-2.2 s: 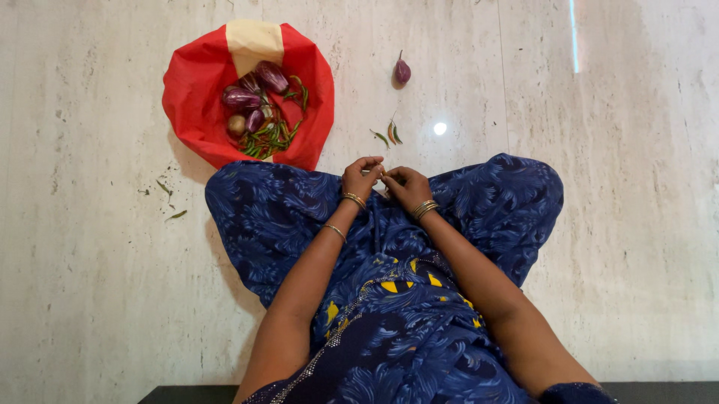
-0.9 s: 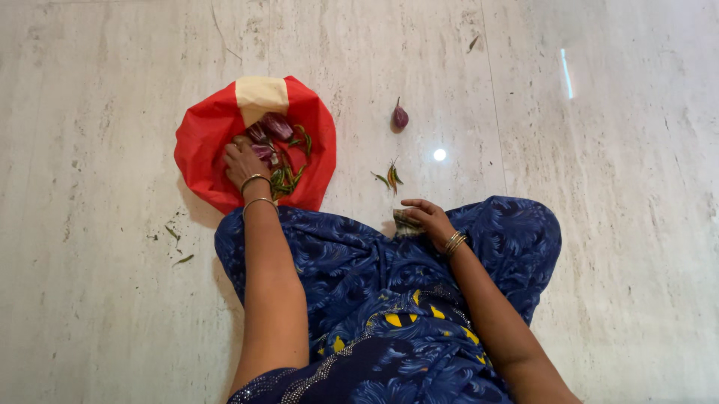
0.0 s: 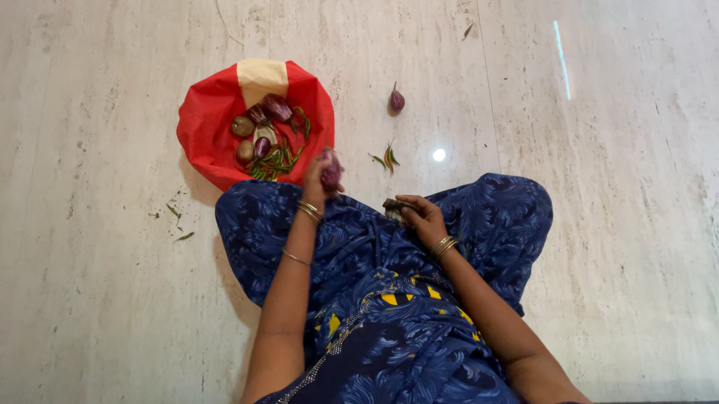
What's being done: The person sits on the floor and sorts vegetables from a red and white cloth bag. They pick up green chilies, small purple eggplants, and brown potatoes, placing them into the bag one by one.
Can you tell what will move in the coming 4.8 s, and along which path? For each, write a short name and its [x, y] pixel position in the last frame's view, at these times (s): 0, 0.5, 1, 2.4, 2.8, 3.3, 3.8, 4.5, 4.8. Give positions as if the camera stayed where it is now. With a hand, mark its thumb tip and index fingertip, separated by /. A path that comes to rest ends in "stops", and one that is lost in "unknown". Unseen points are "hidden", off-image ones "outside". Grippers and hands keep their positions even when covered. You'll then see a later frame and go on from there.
striped purple eggplant: [330, 171] [390, 211] [383, 210] [384, 206] [385, 208] [382, 203] [376, 199] [383, 201] [376, 193]
small dark green cloth: [395, 209] [402, 195] [389, 203] [399, 195] [403, 196] [398, 192] [379, 198] [393, 188] [378, 202]
left hand: [326, 161]/[330, 156] [387, 196]/[393, 194] [377, 188]/[388, 190] [382, 190]/[388, 187] [387, 192]/[388, 188] [378, 183]/[387, 186] [362, 180]/[378, 183] [373, 182]/[386, 195] [365, 177]/[375, 182]
right hand: [404, 209]/[399, 197] [409, 196]/[406, 187] [397, 211]/[391, 202] [402, 201]/[398, 192] [394, 204]/[399, 183] [409, 194]/[407, 177] [393, 206]/[383, 196] [399, 190]/[394, 179] [388, 209]/[378, 200]

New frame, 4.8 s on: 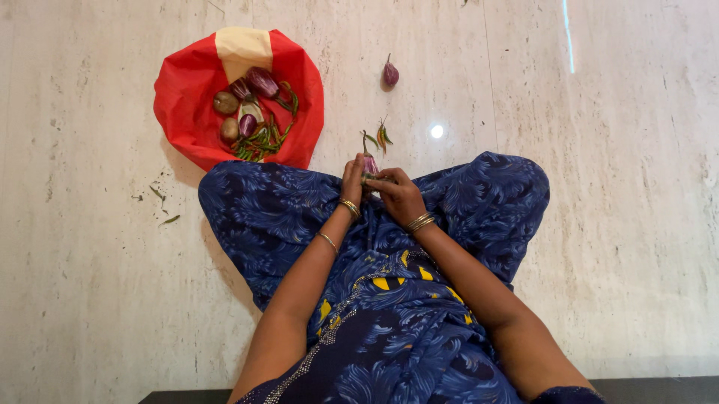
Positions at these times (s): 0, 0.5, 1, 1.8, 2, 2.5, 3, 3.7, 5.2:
striped purple eggplant: [368, 171] [369, 170] [365, 168] [366, 166] [375, 175] [366, 168] [388, 185] [368, 170] [382, 181]
small dark green cloth: [370, 181] [372, 183] [368, 182] [370, 176] [386, 164] [369, 179] [400, 168] [375, 179] [397, 169]
left hand: [357, 154]/[368, 159] [358, 155]/[371, 161] [355, 154]/[367, 164] [356, 157]/[366, 164] [370, 161]/[377, 166] [358, 156]/[368, 164] [383, 170]/[390, 176] [355, 156]/[375, 172] [372, 163]/[385, 183]
right hand: [381, 188]/[369, 179] [384, 187]/[374, 178] [384, 192]/[369, 182] [380, 185]/[375, 176] [394, 173]/[392, 162] [378, 189]/[373, 179] [401, 168]/[400, 158] [384, 185]/[379, 177] [398, 172]/[398, 158]

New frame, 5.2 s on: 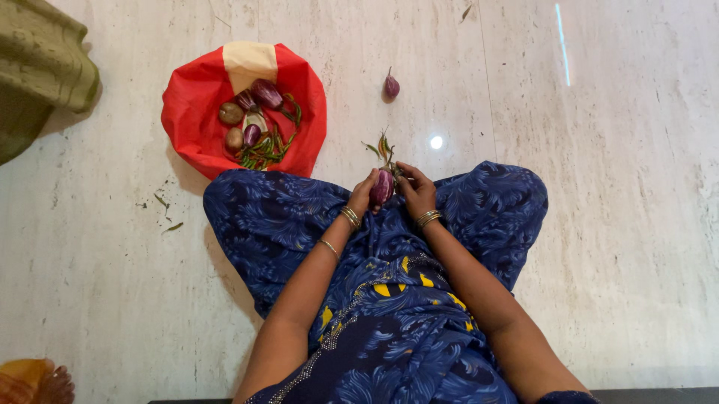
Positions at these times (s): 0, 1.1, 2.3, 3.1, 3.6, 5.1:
striped purple eggplant: [382, 186] [371, 181] [368, 178] [387, 192] [364, 175] [366, 177]
small dark green cloth: [397, 175] [380, 186] [376, 194] [399, 174] [372, 195] [371, 198]
left hand: [372, 168]/[384, 188] [362, 165]/[373, 176] [362, 164]/[371, 172] [379, 171]/[394, 188] [344, 164]/[366, 174] [364, 166]/[366, 171]
right hand: [398, 178]/[397, 164] [384, 192]/[380, 183] [381, 197]/[377, 190] [401, 176]/[401, 167] [380, 195]/[375, 187] [378, 201]/[375, 193]

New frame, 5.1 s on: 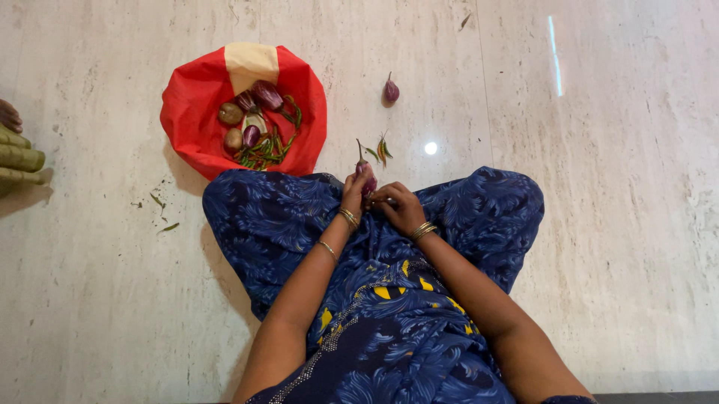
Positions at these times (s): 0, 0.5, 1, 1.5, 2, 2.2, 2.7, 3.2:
striped purple eggplant: [366, 180] [385, 190] [376, 187] [372, 179] [378, 183] [380, 180] [425, 93] [416, 69]
small dark green cloth: [372, 200] [401, 183] [387, 186] [380, 199] [393, 181] [406, 155] [437, 94] [394, 77]
left hand: [364, 168]/[366, 173] [380, 174]/[390, 194] [370, 171]/[378, 179] [363, 166]/[370, 178] [365, 168]/[378, 191] [364, 169]/[380, 187] [372, 170]/[381, 175] [373, 170]/[383, 176]
right hand: [378, 203]/[376, 195] [403, 183]/[403, 176] [393, 189]/[390, 182] [384, 197]/[382, 193] [392, 183]/[390, 173] [377, 194]/[387, 161] [412, 102]/[435, 88] [390, 83]/[393, 67]

